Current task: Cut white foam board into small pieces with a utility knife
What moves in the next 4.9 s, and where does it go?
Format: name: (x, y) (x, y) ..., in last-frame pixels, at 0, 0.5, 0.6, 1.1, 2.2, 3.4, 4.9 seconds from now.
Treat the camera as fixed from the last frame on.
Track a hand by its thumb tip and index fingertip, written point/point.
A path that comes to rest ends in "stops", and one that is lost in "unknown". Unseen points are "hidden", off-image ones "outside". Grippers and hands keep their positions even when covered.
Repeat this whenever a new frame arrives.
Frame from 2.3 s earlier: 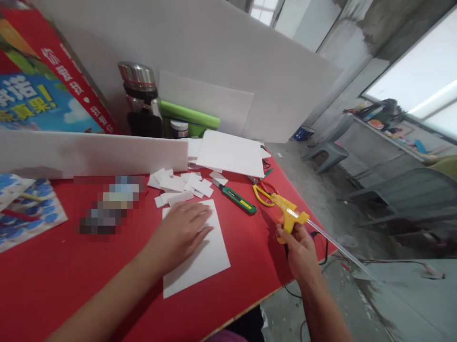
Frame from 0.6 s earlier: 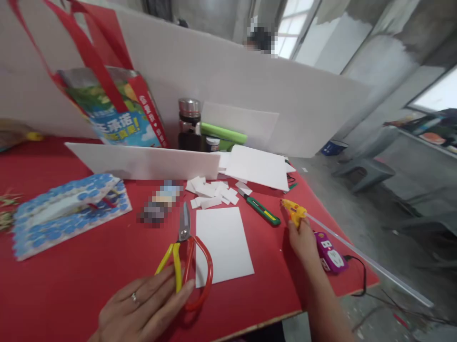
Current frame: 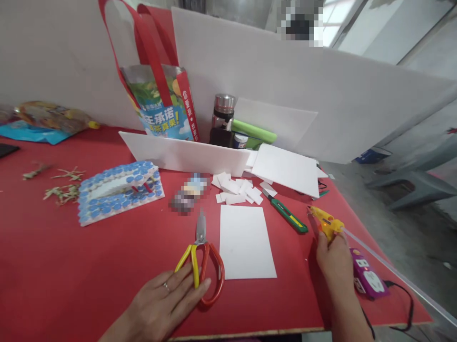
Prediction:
scissors with yellow and red handles: (201, 251) (201, 247) (200, 231) stops
blue and white foam craft model: (120, 190) (120, 190) (120, 190) (120, 190) (135, 192) (126, 205) (126, 205)
left hand: (177, 293)/(206, 282) (173, 287)/(202, 275) (168, 281)/(196, 266) (115, 212)/(87, 206) (143, 222)/(132, 210) (201, 246)/(202, 231) (213, 245)/(221, 242)
right hand: (320, 232)/(331, 230) (315, 271)/(330, 251) (306, 275)/(318, 247) (236, 261)/(226, 247) (226, 267)/(216, 255) (216, 162)/(212, 141) (173, 137)/(184, 144)

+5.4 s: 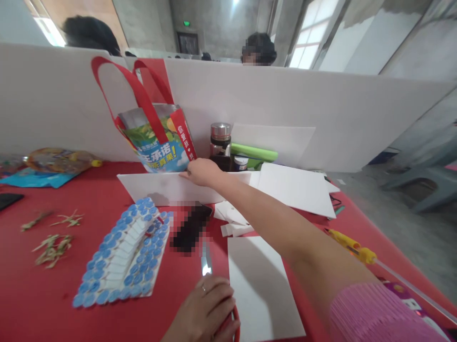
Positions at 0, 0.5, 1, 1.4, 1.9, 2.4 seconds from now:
large white foam board sheet: (295, 188) (295, 188) (295, 188) (295, 188) (307, 175) (303, 176)
left hand: (232, 312)/(240, 304) outside/(245, 321) outside/(251, 328) (227, 341)/(251, 317) (225, 336)/(247, 318) (226, 337)/(247, 319)
right hand: (177, 175)/(190, 176) (238, 186)/(232, 185) (284, 237)/(275, 236) (279, 211)/(270, 205) (289, 194)/(283, 180) (275, 200)/(279, 184)

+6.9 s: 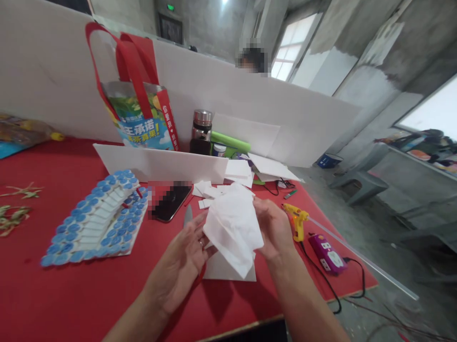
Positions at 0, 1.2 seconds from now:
white paper tissue: (233, 228) (241, 308)
left hand: (193, 221)/(210, 215) (230, 262)/(244, 259)
right hand: (252, 200)/(251, 204) (255, 313)/(261, 270)

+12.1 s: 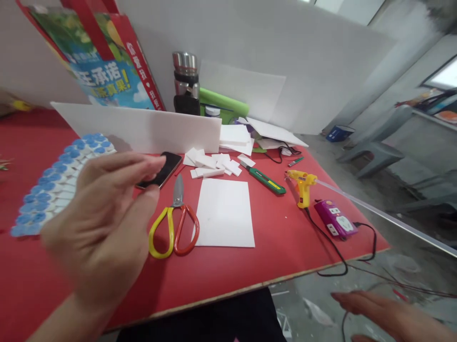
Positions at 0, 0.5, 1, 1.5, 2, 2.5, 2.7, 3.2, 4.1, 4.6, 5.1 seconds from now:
small white foam rectangle: hidden hidden hidden hidden hidden hidden hidden (204, 148) (199, 175) stops
left hand: (150, 187)/(164, 158) (175, 166)/(186, 156) (184, 174)/(191, 176) (193, 184)/(180, 203) (194, 185)/(180, 203) (193, 181)/(181, 199) (195, 185)/(182, 201) (170, 161)/(180, 156) (196, 177)/(195, 167) (202, 183)/(199, 171) (201, 184)/(199, 173)

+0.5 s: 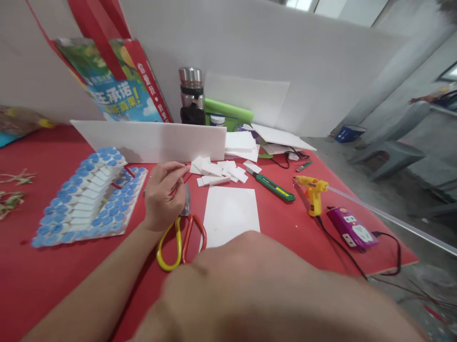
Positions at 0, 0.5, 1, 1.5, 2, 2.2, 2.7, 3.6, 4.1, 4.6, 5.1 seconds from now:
small white foam rectangle: hidden hidden hidden hidden hidden hidden (210, 159) (206, 185) (208, 187) stops
left hand: (182, 177)/(193, 167) (191, 185)/(197, 186) (199, 194)/(187, 213) (200, 196)/(187, 214) (200, 191)/(188, 209) (202, 195)/(189, 211) (177, 173)/(187, 167) (203, 187)/(202, 177) (208, 194)/(206, 181) stops

